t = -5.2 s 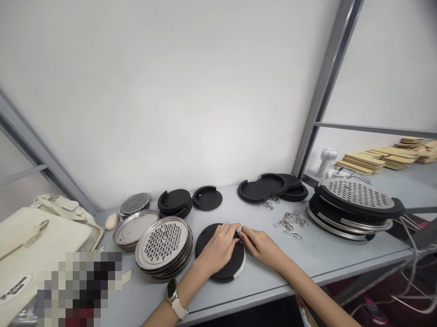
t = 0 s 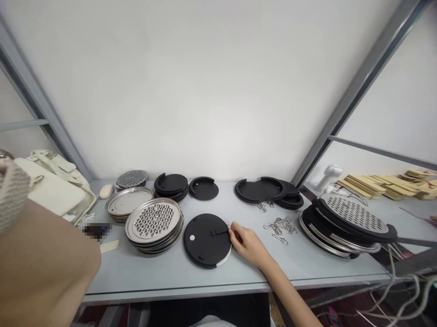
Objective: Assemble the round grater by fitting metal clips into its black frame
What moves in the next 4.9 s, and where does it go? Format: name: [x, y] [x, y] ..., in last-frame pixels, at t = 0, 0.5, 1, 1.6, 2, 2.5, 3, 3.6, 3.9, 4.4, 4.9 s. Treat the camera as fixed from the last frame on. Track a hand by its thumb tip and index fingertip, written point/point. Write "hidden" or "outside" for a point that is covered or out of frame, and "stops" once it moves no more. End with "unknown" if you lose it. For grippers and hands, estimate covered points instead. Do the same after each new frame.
small metal clip: [229, 228] [230, 228] [230, 228] [230, 227] [230, 227] [230, 226] [228, 226] [247, 236] [231, 223] [227, 224] [227, 224]
right hand: [230, 231]/[235, 239] [231, 231]/[234, 238] [230, 231]/[235, 239] [231, 233]/[236, 240] [231, 232]/[235, 239] [231, 226]/[232, 236] [230, 227]/[233, 238] [249, 235]/[258, 249] [230, 222]/[235, 233] [228, 222]/[230, 233] [228, 222]/[230, 234]

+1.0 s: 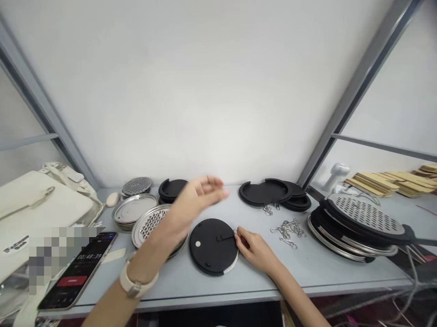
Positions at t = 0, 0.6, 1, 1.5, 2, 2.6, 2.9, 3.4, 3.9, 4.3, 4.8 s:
small metal clip: [236, 233] [236, 232] [236, 231] [236, 230] [234, 230] [254, 241] [237, 227] [233, 229] [233, 228] [233, 230] [241, 219]
left hand: [229, 185]/[224, 179] [241, 241]/[241, 245] [237, 245]/[243, 247] [233, 246]/[234, 228] [231, 243]/[232, 228] [224, 235]/[229, 224] [225, 253]/[227, 231] [230, 264]/[227, 234] [230, 262]/[227, 234] [230, 262]/[227, 234] [227, 262]/[230, 242]
right hand: [236, 236]/[242, 244] [237, 239]/[242, 245] [237, 237]/[241, 244] [237, 231]/[239, 242] [236, 232]/[239, 243] [255, 240]/[266, 254] [235, 227]/[242, 238] [233, 227]/[236, 238] [233, 227]/[236, 239] [234, 229]/[237, 240] [243, 222]/[242, 224]

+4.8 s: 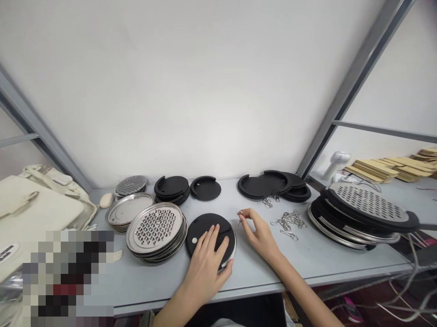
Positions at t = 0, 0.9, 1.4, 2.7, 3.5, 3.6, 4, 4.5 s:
small metal clip: [240, 214] [230, 224] [233, 224] [232, 226] [234, 226] [234, 226] [235, 228] [232, 226]
right hand: [242, 217]/[241, 219] [232, 224]/[234, 230] [235, 225]/[236, 231] [235, 226]/[230, 229] stops

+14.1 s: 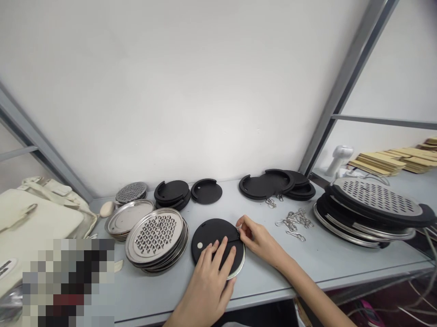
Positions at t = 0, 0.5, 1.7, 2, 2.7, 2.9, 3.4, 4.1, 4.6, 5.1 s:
right hand: [241, 230]/[238, 231] [238, 229]/[241, 235] [239, 232]/[240, 234] [240, 233]/[241, 235] [240, 228]/[236, 227] [240, 228]/[237, 232] [236, 230]/[236, 234] [236, 232]/[240, 236] [237, 231]/[243, 241] [238, 233]/[248, 242]

